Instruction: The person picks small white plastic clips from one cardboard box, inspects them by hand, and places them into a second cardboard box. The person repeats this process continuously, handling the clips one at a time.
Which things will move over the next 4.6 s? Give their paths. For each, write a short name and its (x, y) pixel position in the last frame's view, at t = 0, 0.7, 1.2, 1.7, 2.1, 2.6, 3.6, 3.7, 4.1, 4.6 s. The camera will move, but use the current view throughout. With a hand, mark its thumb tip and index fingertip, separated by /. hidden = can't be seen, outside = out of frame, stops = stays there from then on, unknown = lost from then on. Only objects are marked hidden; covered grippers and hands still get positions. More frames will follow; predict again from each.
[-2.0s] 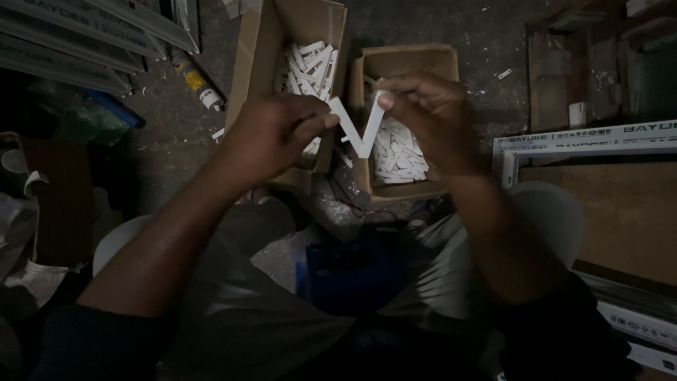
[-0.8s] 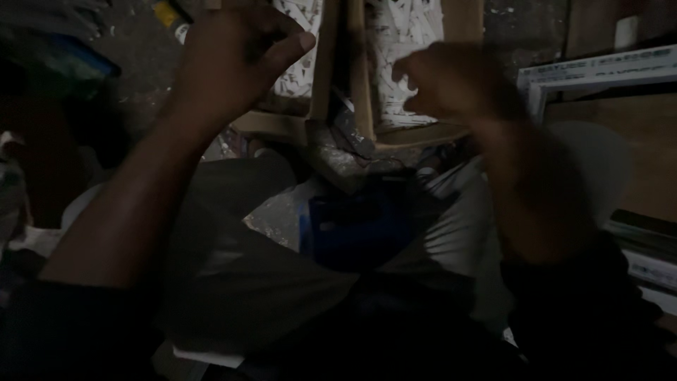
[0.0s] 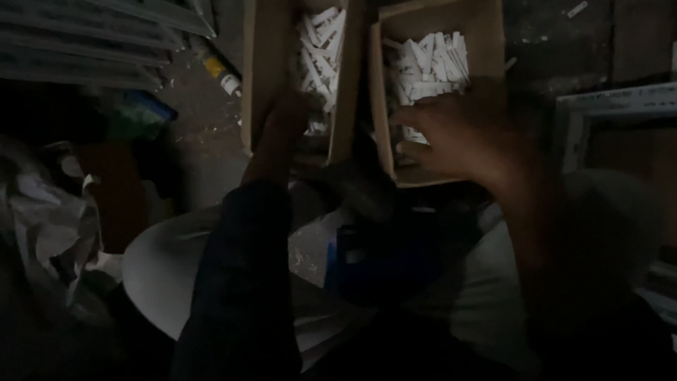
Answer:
white plastic hinged clip: hidden hidden (337, 79) (355, 79) (370, 93) (362, 79) (342, 80) (343, 80) (346, 103) (347, 106)
left hand: (319, 122)/(318, 112) (299, 90)/(301, 78) (300, 96)/(295, 77) (308, 100)/(310, 83) (321, 113)/(322, 99) (314, 102)/(312, 68) (306, 84)/(304, 55) (308, 85)/(304, 57) (314, 92)/(319, 61) (312, 95)/(321, 64)
right hand: (401, 151)/(393, 115) (396, 141)/(388, 106) (383, 76)/(371, 77) (410, 76)/(400, 73) (425, 84)/(417, 94) (423, 69)/(414, 71) (377, 97)/(381, 80) (378, 102)/(382, 84) (385, 90)/(373, 82) (374, 111)/(370, 104)

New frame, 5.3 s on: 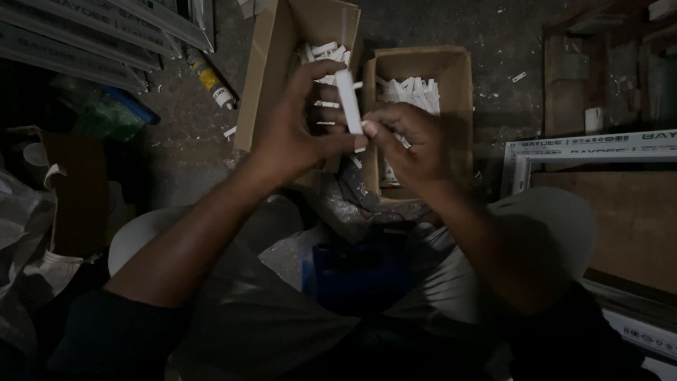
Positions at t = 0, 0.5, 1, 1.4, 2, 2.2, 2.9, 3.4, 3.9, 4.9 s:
white plastic hinged clip: (350, 108) (367, 98) (365, 99) (367, 86) (355, 106) (351, 113) hidden hidden hidden hidden
left hand: (359, 141)/(341, 71) (356, 145)/(355, 132) (351, 132)/(349, 133) (336, 108)/(335, 109) (283, 76)/(280, 53) (316, 101)/(316, 98) (314, 103)/(314, 101) (312, 123)/(307, 118) (310, 144)/(304, 138) (335, 121)/(336, 115)
right hand: (370, 127)/(369, 120) (372, 118)/(372, 116) (375, 121)/(373, 125) (382, 116)/(383, 118) (428, 149)/(438, 148) (408, 130)/(400, 113) (412, 167)/(407, 153) (396, 154)/(396, 131) (392, 169)/(387, 146) (360, 127)/(353, 108)

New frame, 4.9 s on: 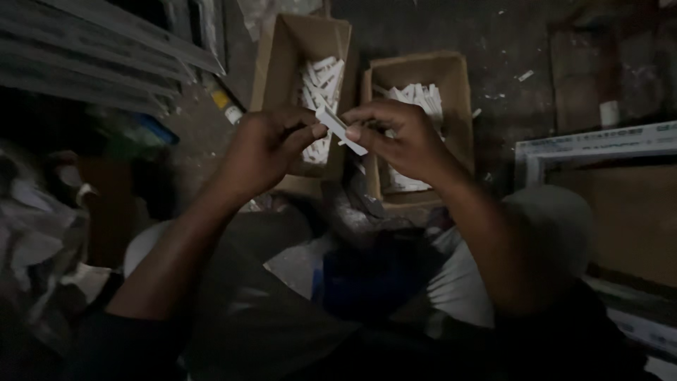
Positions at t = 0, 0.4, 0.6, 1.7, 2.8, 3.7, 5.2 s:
white plastic hinged clip: (341, 130) (352, 149) (354, 158) (333, 125) hidden hidden hidden
left hand: (323, 131)/(324, 125) (336, 151)/(334, 147) (340, 153)/(341, 147) (310, 128)/(316, 121) (299, 142)/(304, 135) (302, 145)/(309, 134) (390, 129)/(381, 93)
right hand: (350, 135)/(344, 118) (355, 147)/(343, 118) (353, 155)/(342, 132) (385, 139)/(379, 124) (396, 160)/(397, 147) (384, 171)/(378, 152) (400, 118)/(404, 121)

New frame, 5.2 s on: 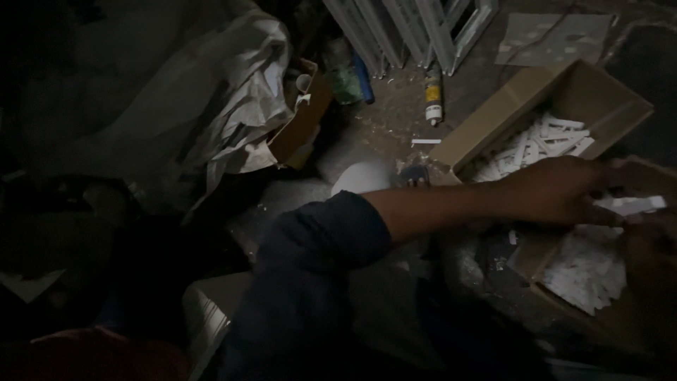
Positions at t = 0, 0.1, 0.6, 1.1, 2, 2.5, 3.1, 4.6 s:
white plastic hinged clip: (630, 205) (636, 206) (613, 203) (601, 209) (641, 196) (638, 191) (638, 192) (635, 182)
left hand: (624, 230)/(639, 190) (643, 230)/(665, 189) (612, 211)/(612, 194) (600, 214)/(610, 193) (585, 205)/(600, 187) (580, 194)/(604, 169) (584, 195)/(587, 183) (594, 172)/(610, 147)
right hand: (629, 224)/(625, 229) (618, 214)/(618, 219) (605, 233)/(608, 229) (612, 220)/(611, 212) (653, 212)/(626, 219) (656, 211)/(629, 221) outside outside

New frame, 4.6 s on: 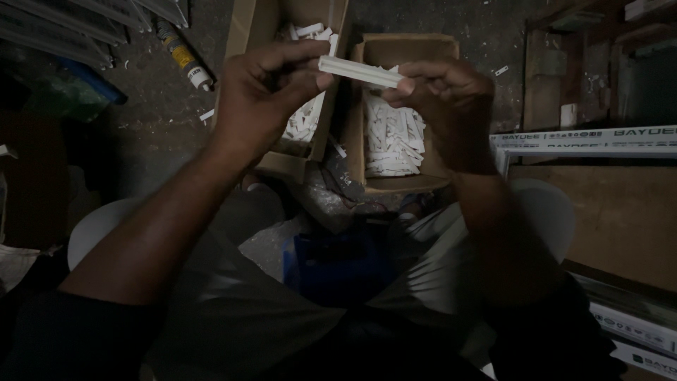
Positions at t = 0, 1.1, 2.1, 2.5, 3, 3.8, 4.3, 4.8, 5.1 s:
white plastic hinged clip: (361, 72) (354, 106) (357, 125) (349, 125) (339, 112) (353, 103) (341, 109) (345, 113) (348, 115)
left hand: (326, 81)/(324, 50) (336, 89)/(347, 60) (361, 136)/(355, 84) (351, 126)/(349, 93) (336, 111)/(334, 73) (329, 134)/(330, 123) (293, 75)/(295, 65) (223, 47)/(211, 31) (335, 113)/(330, 103)
right hand: (405, 78)/(401, 71) (390, 82)/(384, 71) (368, 107)/(373, 112) (363, 115)/(366, 115) (352, 129)/(362, 133) (361, 123)/(367, 134) (369, 145)/(375, 153) (408, 133)/(438, 148) (375, 118)/(365, 96)

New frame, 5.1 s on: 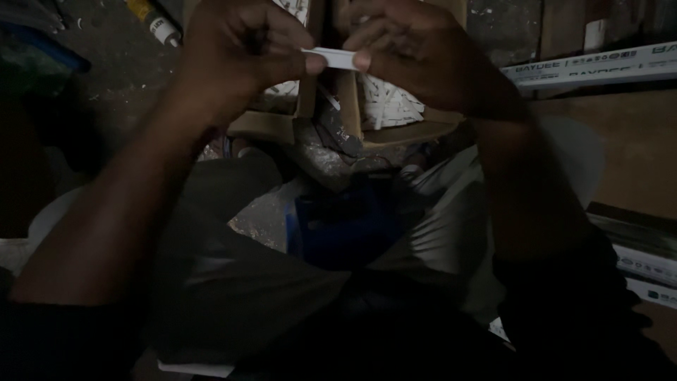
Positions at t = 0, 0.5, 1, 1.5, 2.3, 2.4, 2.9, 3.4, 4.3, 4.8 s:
white plastic hinged clip: hidden hidden hidden hidden hidden hidden hidden (323, 62) (321, 0) (306, 12)
white plastic hinged clip: hidden hidden hidden hidden hidden hidden (291, 34) (341, 24) (424, 16) (389, 37)
left hand: (317, 57)/(309, 45) (273, 15)/outside (265, 51)/(256, 37) (274, 90)/(268, 78) (270, 78)/(269, 68) (264, 63)/(263, 53) (253, 34)/(242, 7) (290, 42)/(288, 4) (278, 13)/outside (266, 0)/outside
right hand: (365, 58)/(350, 30) (407, 106)/(401, 92) (385, 81)/(381, 60) (371, 107)/(360, 70) (367, 112)/(355, 72) (369, 107)/(359, 66) (324, 56)/outside (350, 25)/(337, 9) (375, 13)/(370, 3) (343, 50)/(348, 23)

